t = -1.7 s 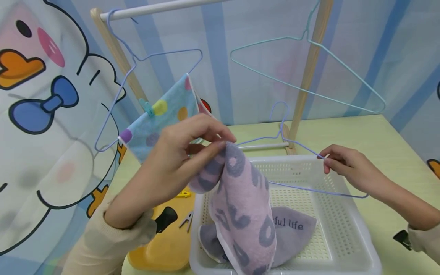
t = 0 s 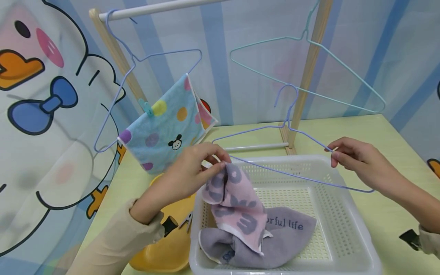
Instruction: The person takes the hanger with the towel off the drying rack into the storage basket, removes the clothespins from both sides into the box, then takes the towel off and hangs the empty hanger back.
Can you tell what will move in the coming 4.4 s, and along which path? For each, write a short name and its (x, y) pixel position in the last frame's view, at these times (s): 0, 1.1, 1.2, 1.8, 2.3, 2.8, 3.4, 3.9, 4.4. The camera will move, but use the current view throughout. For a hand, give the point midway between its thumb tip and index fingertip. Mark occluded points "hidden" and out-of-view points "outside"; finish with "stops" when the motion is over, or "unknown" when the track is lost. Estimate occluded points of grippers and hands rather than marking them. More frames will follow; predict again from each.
blue wire hanger: (287, 150) (285, 136) (286, 134) (288, 111) (285, 90) (281, 76) (272, 56) (266, 49) (262, 51)
left hand: (226, 163) (217, 174) (213, 172) (178, 173) (149, 176) (124, 148) (129, 119) (145, 113) (151, 113)
right hand: (321, 152) (320, 142) (321, 140) (326, 119) (327, 98) (324, 85) (316, 61) (306, 54) (301, 56)

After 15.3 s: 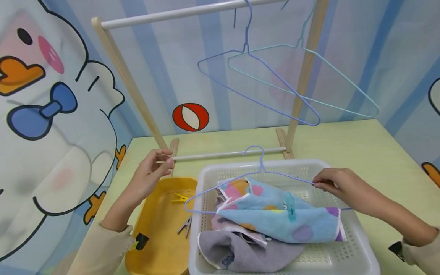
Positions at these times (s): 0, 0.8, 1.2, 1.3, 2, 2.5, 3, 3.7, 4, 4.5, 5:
light blue polka-dot towel: (276, 213) (277, 214) (276, 214) (276, 214) (276, 213) (275, 214) (275, 213) (276, 215) (276, 214) (274, 215) (267, 219)
teal clothespin: (290, 207) (291, 208) (291, 208) (291, 208) (290, 208) (290, 210) (292, 209) (275, 190) (251, 181) (211, 173) (184, 177)
left hand: (176, 155) (199, 189) (201, 197) (201, 199) (200, 200) stops
right hand: (308, 183) (308, 181) (300, 184) (298, 185) (284, 193) (280, 197) (286, 197) (270, 184) (249, 177) (211, 170) (184, 175)

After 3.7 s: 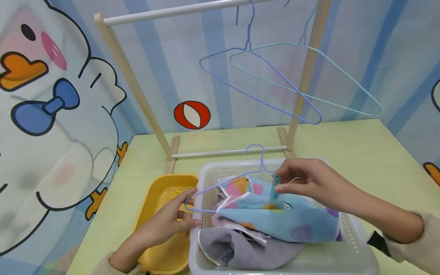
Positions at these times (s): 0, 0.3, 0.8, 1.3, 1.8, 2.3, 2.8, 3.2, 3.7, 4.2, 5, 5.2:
light blue polka-dot towel: (276, 213) (277, 213) (274, 213) (267, 217) (270, 225) (269, 225) (268, 222) (268, 219) (274, 213) stops
teal clothespin: (275, 188) (251, 179) (212, 171) (185, 174) (171, 185) hidden hidden hidden hidden hidden (174, 224) hidden
left hand: (201, 199) (200, 200) (201, 200) (201, 200) (200, 199) (200, 200) (201, 200) (201, 200) (202, 200) (198, 198) (206, 188) (218, 191)
right hand: (270, 182) (249, 175) (211, 168) (185, 173) (172, 180) (173, 181) (185, 180) (196, 177) (220, 170) (239, 168) (270, 166) (278, 168)

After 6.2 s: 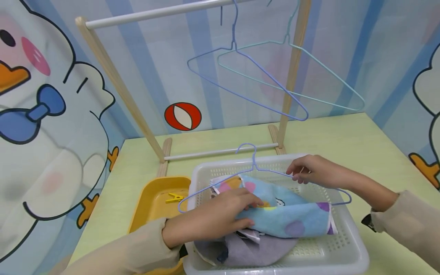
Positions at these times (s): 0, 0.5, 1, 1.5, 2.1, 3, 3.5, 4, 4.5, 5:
blue wire hanger: (258, 187) (258, 187) (258, 187) (258, 186) (256, 182) (257, 171) (261, 165) (264, 157) (264, 162) (260, 163)
light blue polka-dot towel: (275, 211) (275, 211) (274, 210) (274, 208) (278, 206) (273, 201) (254, 198) (243, 200) (244, 209) (261, 229)
left hand: (255, 208) (254, 204) (249, 205) (248, 202) (247, 197) (246, 175) (237, 155) (222, 142) (240, 159) (249, 189)
right hand: (283, 174) (284, 174) (283, 175) (283, 174) (284, 171) (284, 164) (286, 160) (290, 153) (290, 151) (286, 152)

